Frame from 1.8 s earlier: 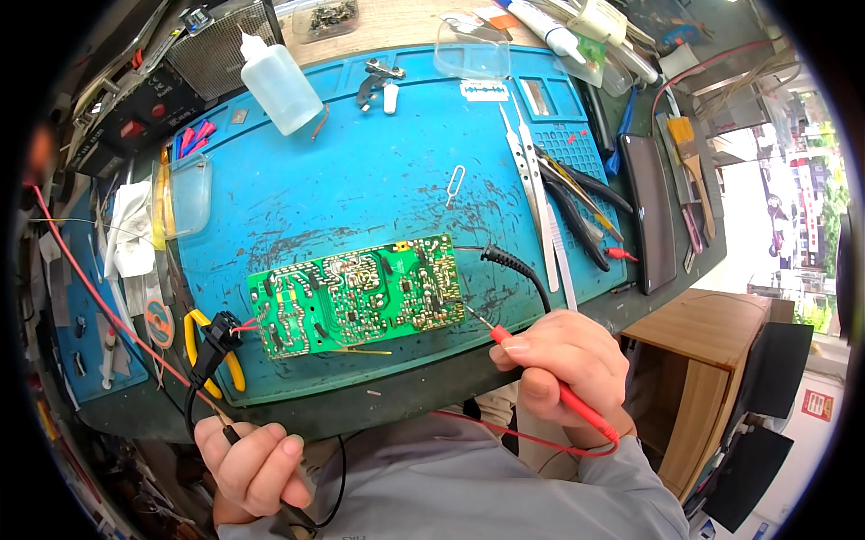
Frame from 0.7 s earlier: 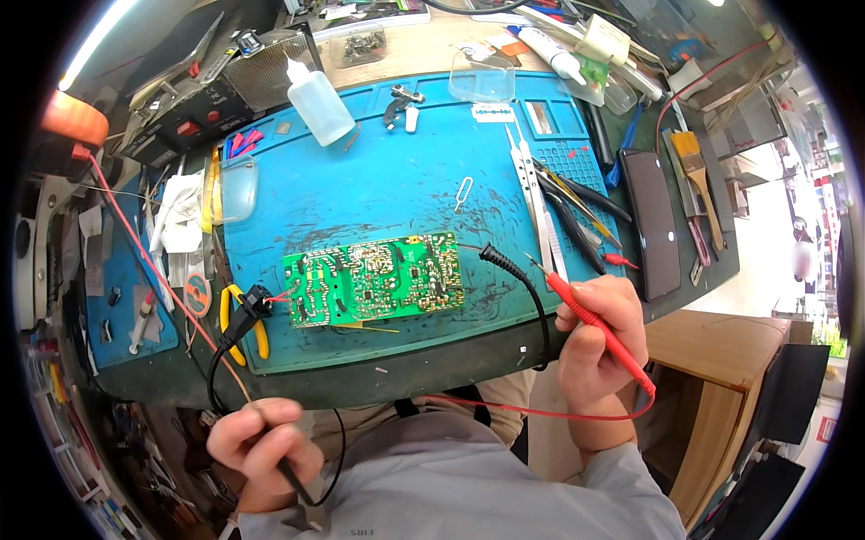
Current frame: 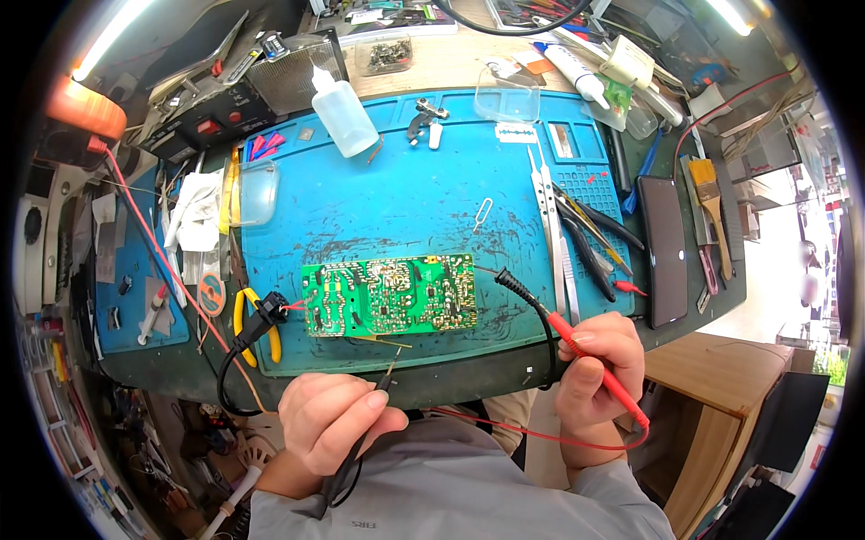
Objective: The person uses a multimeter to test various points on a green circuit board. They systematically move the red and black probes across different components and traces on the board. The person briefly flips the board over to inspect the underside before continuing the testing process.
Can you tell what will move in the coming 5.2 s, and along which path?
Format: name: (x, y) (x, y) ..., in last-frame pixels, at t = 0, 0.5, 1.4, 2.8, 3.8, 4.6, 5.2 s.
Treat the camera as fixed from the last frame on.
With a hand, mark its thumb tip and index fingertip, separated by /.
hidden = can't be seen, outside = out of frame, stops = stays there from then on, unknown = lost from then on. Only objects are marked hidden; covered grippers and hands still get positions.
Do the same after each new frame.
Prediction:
red multimeter probe: (596, 366) (600, 349) (587, 309) (550, 239) (509, 226) (529, 234) (538, 235)
black multimeter probe: (359, 437) (362, 447) (404, 404) (412, 405) (415, 394) (414, 388) (418, 395)
left hand: (411, 418)/(381, 396) (411, 421)/(389, 401) (427, 369)/(423, 355) (432, 370)/(428, 356) (439, 358)/(439, 346) stops
right hand: (576, 371)/(575, 335) (595, 369)/(579, 321) (524, 278)/(531, 303) (474, 223)/(501, 257) (454, 222)/(501, 247) (469, 224)/(514, 250) (492, 209)/(508, 255)

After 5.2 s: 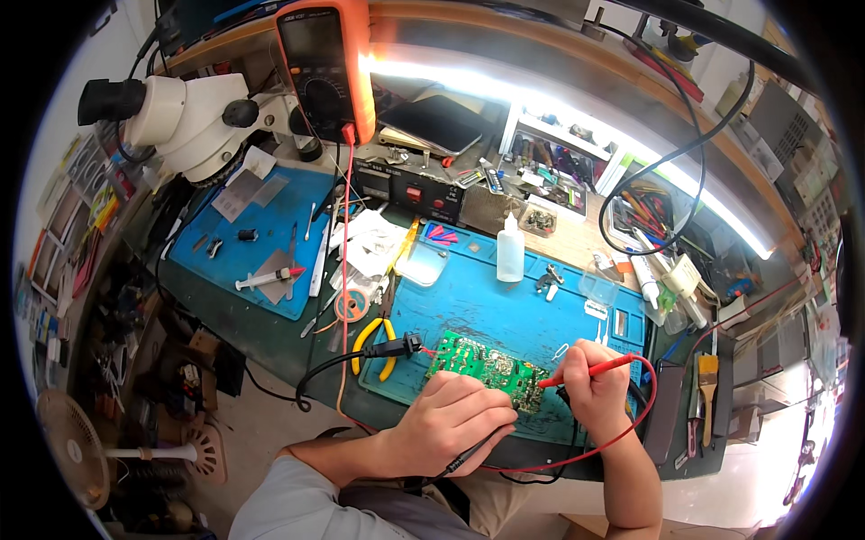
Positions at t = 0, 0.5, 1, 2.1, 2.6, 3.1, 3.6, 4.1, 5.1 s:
right hand: (573, 347)/(567, 379) (556, 353)/(574, 377) (574, 349)/(569, 381) (571, 360)/(583, 384) (567, 357)/(576, 382) (571, 352)/(568, 378) (569, 350)/(568, 377) (558, 355)/(574, 376) (560, 352)/(575, 374)

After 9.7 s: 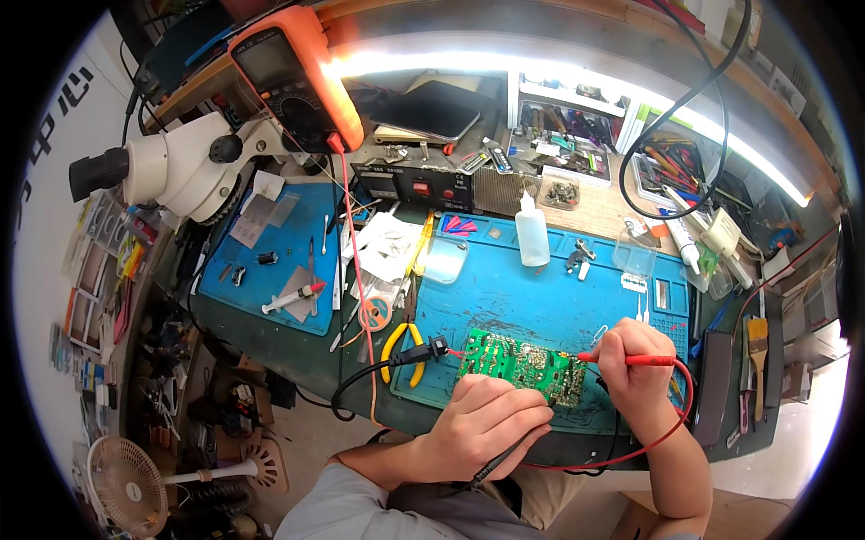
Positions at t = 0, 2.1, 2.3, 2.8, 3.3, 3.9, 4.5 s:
black multimeter probe: (510, 450) (506, 442) (506, 443) (471, 330) (502, 297) (509, 299) (509, 299)
left hand: (538, 426)/(546, 413) (525, 430)/(541, 415) (525, 430)/(541, 415) (513, 348)/(503, 331) (528, 323)/(521, 319) (530, 327)/(530, 321) (530, 328)/(531, 322)
right hand: (608, 333)/(611, 358) (585, 336)/(608, 357) stops

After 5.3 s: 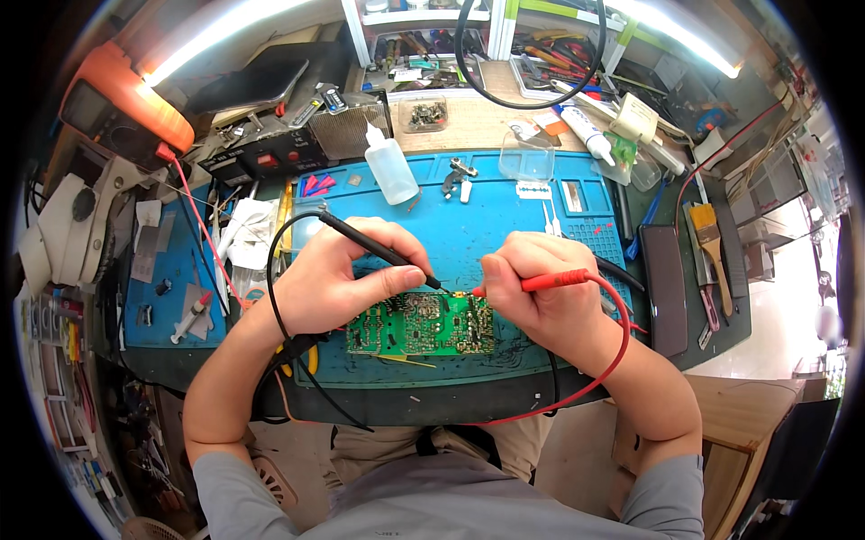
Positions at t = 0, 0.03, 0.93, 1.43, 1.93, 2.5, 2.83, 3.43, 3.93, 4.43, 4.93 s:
red multimeter probe: (531, 285) (531, 285) (540, 277) (540, 275) (539, 276) (535, 278) (533, 281) (536, 275) (539, 269) (546, 273) (542, 276)
black multimeter probe: (381, 250) (381, 250) (394, 246) (394, 247) (391, 247) (389, 249) (342, 228) (163, 364) (332, 440) (278, 414) (278, 267)
right hand: (475, 266)/(511, 283) (475, 267)/(511, 282) (498, 257)/(513, 278) (503, 255)/(510, 279) (497, 256)/(511, 277) (485, 264)/(514, 279) (486, 263)/(518, 281) (488, 260)/(512, 276) (489, 257)/(515, 272) (490, 255)/(513, 274) (488, 262)/(508, 278)

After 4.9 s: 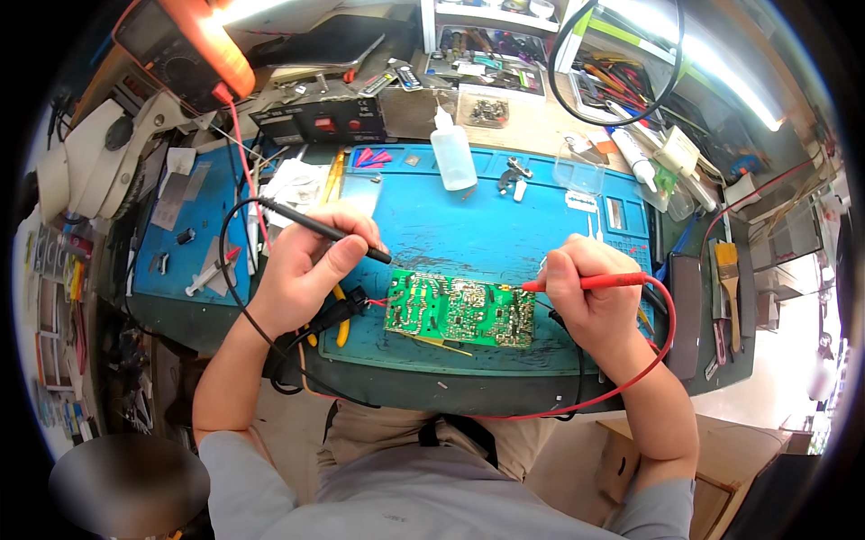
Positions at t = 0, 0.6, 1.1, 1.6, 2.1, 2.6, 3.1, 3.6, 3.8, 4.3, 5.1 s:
black multimeter probe: (328, 231) (334, 236) (336, 246) (339, 248) (338, 251) (345, 252) (351, 253) (352, 250) (350, 250) (352, 253) (345, 254)
left hand: (361, 245)/(367, 246) (368, 247)/(372, 248) (374, 263)/(377, 259) (378, 268)/(377, 261) (380, 269)/(378, 266) unknown

